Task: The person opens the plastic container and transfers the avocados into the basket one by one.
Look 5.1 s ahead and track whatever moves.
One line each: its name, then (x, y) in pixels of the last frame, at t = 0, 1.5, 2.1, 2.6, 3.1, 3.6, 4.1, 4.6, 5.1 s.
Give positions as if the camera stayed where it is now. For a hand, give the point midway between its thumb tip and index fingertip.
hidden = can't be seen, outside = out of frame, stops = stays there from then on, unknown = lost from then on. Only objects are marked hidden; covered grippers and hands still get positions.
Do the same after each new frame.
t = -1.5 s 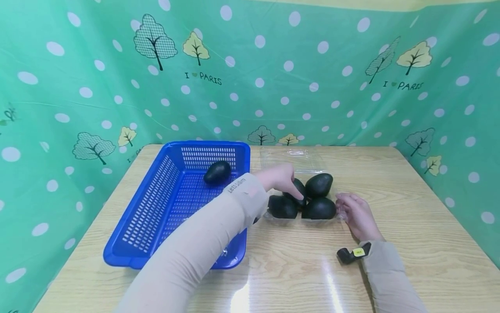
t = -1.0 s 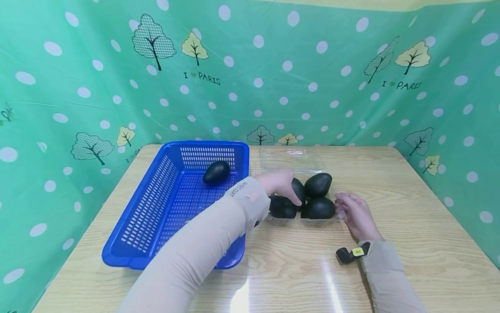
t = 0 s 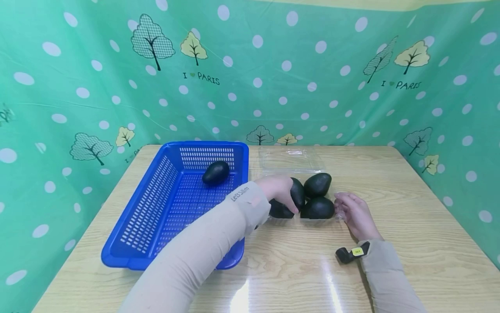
dark avocado: (280, 209) (280, 209) (281, 210) (284, 205) (296, 193) (301, 181) (303, 169) (296, 158) (284, 153)
left hand: (292, 204) (288, 211) (292, 208) (294, 208) (300, 193) (306, 178) (307, 164) (300, 151) (287, 147)

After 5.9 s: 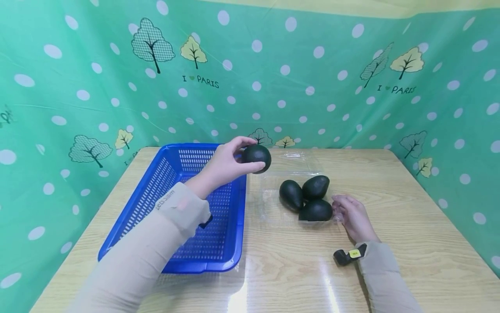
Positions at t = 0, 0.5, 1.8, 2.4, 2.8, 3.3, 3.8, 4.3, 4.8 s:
dark avocado: (256, 159) (243, 166) (224, 183) (224, 192) (223, 196) stops
left hand: (258, 154) (246, 162) (227, 183) (228, 192) (227, 196) stops

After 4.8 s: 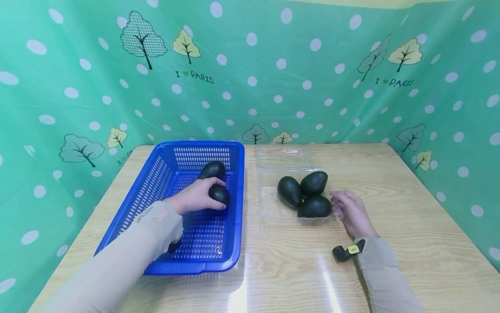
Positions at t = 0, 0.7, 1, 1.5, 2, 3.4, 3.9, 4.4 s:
left hand: (222, 196) (222, 196) (223, 195) (225, 187) (231, 178) (256, 160) (263, 156) (272, 147)

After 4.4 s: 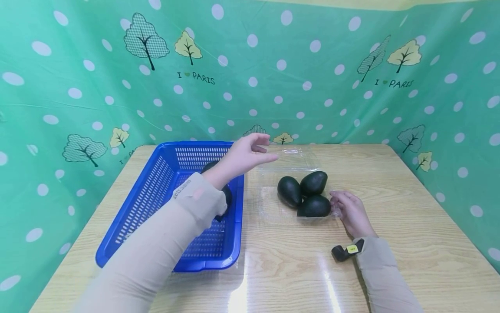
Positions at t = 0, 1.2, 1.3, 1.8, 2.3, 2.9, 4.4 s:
left hand: (272, 147) (294, 155) (294, 157) (294, 168) (295, 175) (294, 187) (295, 192)

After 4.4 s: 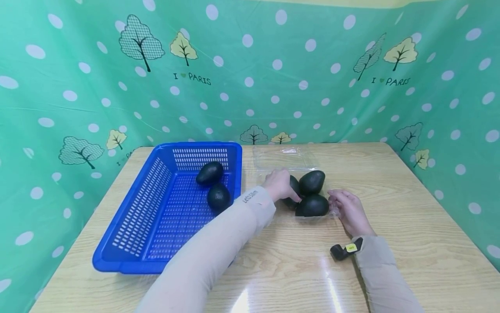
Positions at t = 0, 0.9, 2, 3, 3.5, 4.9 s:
dark avocado: (290, 190) (292, 168) (286, 154) (264, 147) (250, 150) (210, 159)
left hand: (293, 191) (294, 162) (287, 148) (263, 140) (248, 142) (207, 152)

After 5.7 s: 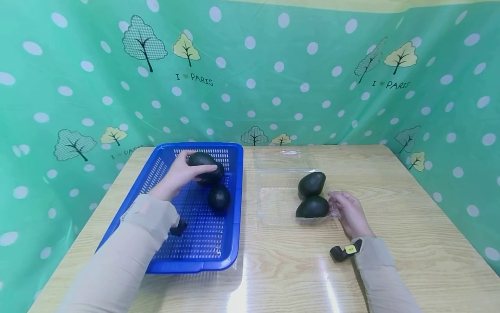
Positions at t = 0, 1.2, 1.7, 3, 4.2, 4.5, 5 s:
dark avocado: (203, 166) (199, 175) (197, 178) (198, 183) stops
left hand: (201, 159) (197, 171) (196, 175) (197, 180) (192, 175) (192, 172) (191, 162)

